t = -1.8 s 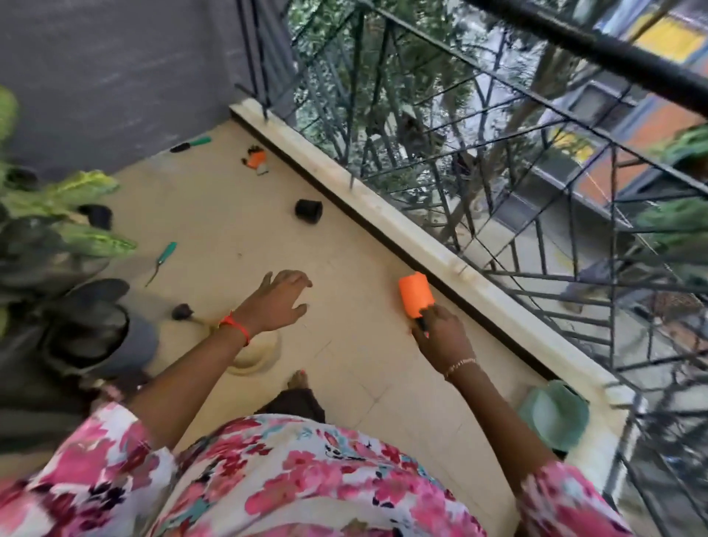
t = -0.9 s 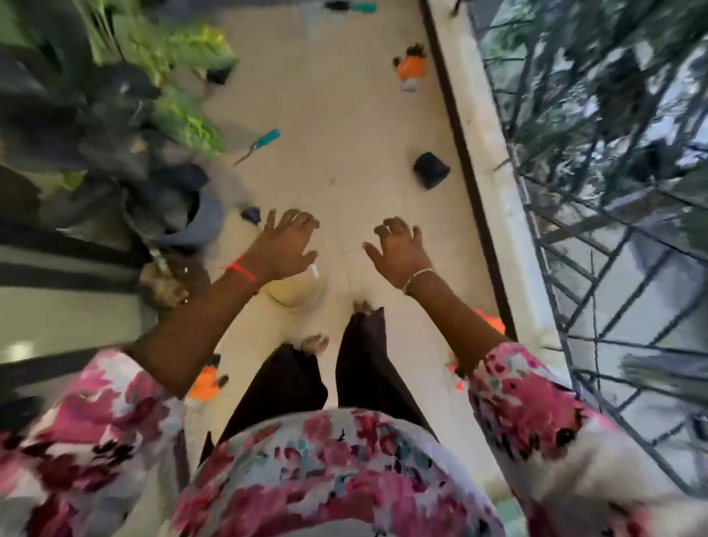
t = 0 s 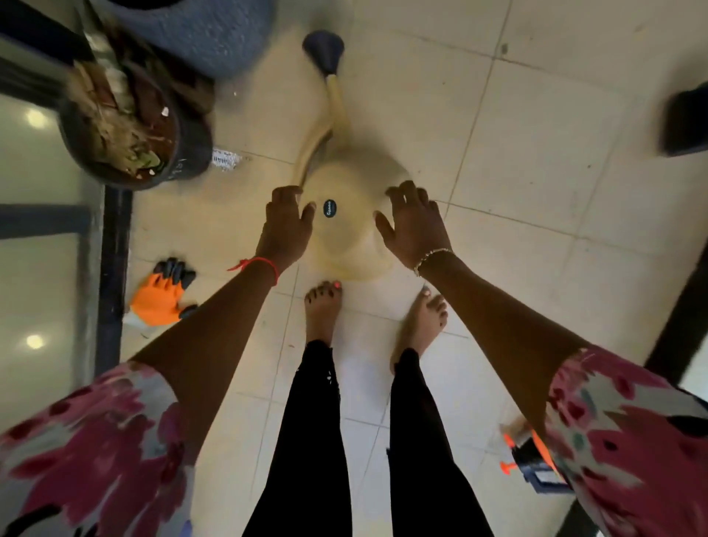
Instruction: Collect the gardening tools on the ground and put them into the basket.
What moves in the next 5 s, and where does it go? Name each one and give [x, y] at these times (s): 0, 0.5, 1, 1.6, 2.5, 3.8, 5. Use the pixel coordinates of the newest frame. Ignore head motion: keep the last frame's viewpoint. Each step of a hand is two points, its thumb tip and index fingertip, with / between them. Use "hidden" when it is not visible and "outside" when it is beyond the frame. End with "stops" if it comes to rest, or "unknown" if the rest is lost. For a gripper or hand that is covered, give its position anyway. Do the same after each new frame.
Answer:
beige watering can: [352, 213] [385, 207] [417, 201] [434, 206] [510, 381] outside outside

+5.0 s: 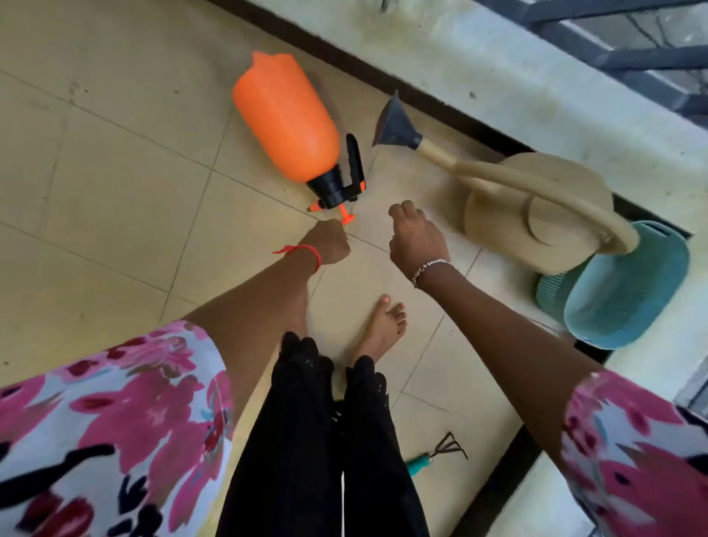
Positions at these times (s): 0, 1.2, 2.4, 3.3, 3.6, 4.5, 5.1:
orange spray bottle: [292, 125] [421, 281] [568, 337] hidden hidden hidden hidden
left hand: [339, 246]/[338, 240] [387, 286]/[393, 284] [523, 307]/[512, 313] unknown
right hand: [406, 234]/[394, 209] [436, 324]/[436, 306] [623, 349]/[617, 311] unknown

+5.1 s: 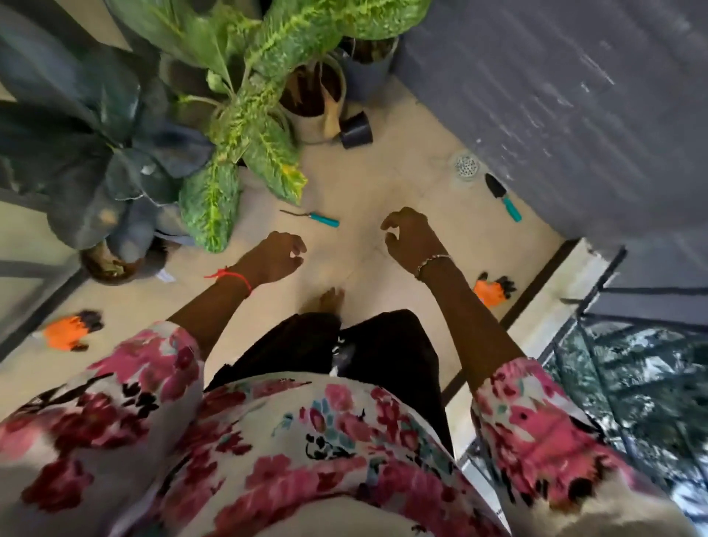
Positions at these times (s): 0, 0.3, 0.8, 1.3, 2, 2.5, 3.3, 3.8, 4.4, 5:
teal-handled weeder: [312, 216] [312, 216] [312, 217] [304, 237] [446, 178] [464, 199] [455, 107] outside [200, 429] outside
teal-handled trowel: [503, 197] [503, 197] [503, 197] [503, 197] [503, 197] [502, 195] [484, 94] outside [239, 426] outside
left hand: [295, 259]/[297, 252] [332, 220]/[332, 216] [336, 209]/[327, 220] [330, 247]/[328, 254] [459, 178]/[457, 182] [477, 198]/[475, 201] [479, 104]/[478, 106] outside [313, 397]/[291, 393] outside
right hand: [391, 233]/[384, 227] [394, 174]/[387, 175] [374, 198]/[371, 197] [368, 207]/[365, 207] [483, 191]/[485, 195] [506, 212]/[513, 204] [481, 116]/[484, 113] outside [345, 407]/[312, 402] outside

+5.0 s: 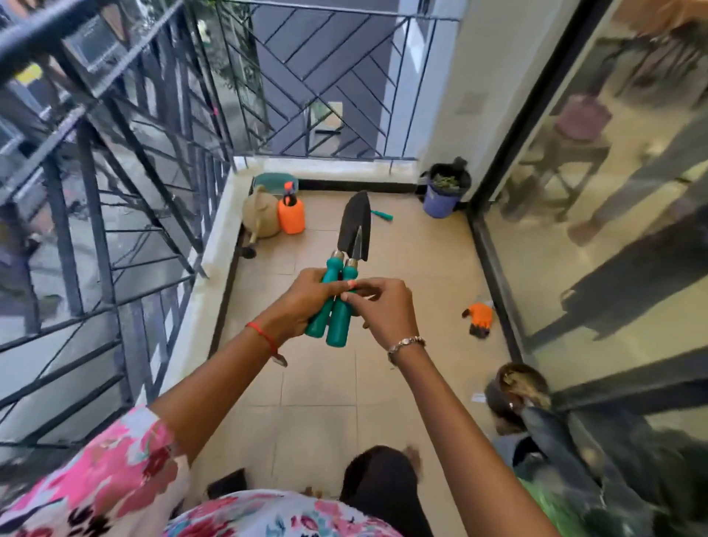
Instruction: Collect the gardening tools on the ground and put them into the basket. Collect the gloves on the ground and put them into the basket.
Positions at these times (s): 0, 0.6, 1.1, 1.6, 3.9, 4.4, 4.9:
teal-handled weeder: [335, 262] [365, 189] [345, 156] [334, 150] [281, 179] stops
teal-handled trowel: [351, 261] [386, 172] [357, 139] [343, 138] [278, 181] [285, 183] [285, 183]
teal-handled hand rake: [379, 214] [379, 214] [379, 214] [379, 214] [279, 172] [285, 173] [285, 173]
left hand: [354, 279]/[351, 281] [395, 180]/[389, 184] [366, 136]/[364, 141] [349, 133]/[347, 131] [272, 156]/[276, 165] [268, 74]/[270, 83] [285, 48]/[274, 52]
right hand: [342, 291]/[348, 280] [423, 153]/[416, 155] [399, 120]/[393, 122] [379, 135]/[376, 135] [287, 166]/[286, 169] [269, 71]/[267, 77] [281, 32]/[273, 38]

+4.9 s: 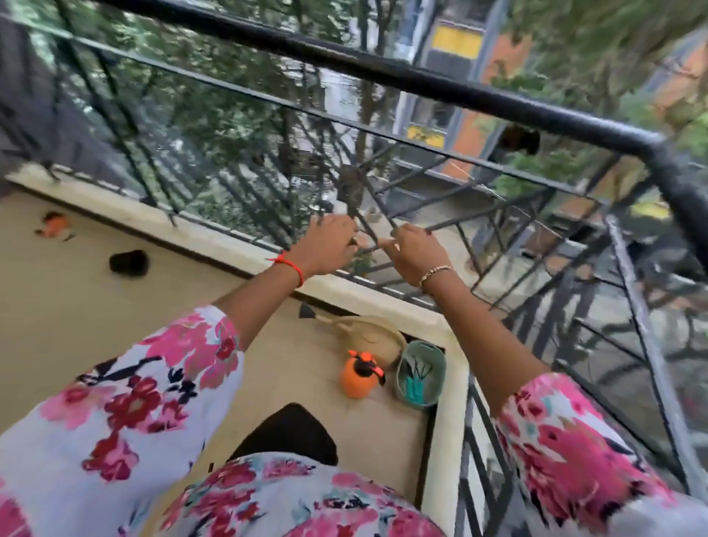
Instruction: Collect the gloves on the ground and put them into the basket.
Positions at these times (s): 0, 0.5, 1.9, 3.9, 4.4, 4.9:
orange and black glove: [55, 226] [55, 226] [55, 226] outside outside outside
left hand: [354, 245]/[352, 232] [135, 257]/[97, 217] outside unknown
right hand: [382, 236]/[395, 239] [133, 236]/[138, 198] outside outside outside outside

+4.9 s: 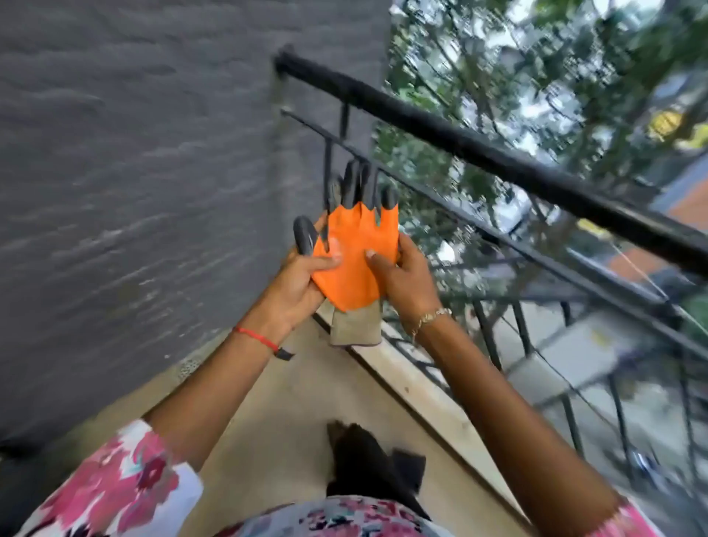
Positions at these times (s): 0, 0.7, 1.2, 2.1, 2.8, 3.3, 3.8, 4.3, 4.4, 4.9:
orange and black glove: [355, 252] outside hidden hidden outside outside hidden hidden hidden hidden
left hand: [342, 262]/[341, 215] outside unknown
right hand: [368, 250]/[373, 230] outside unknown

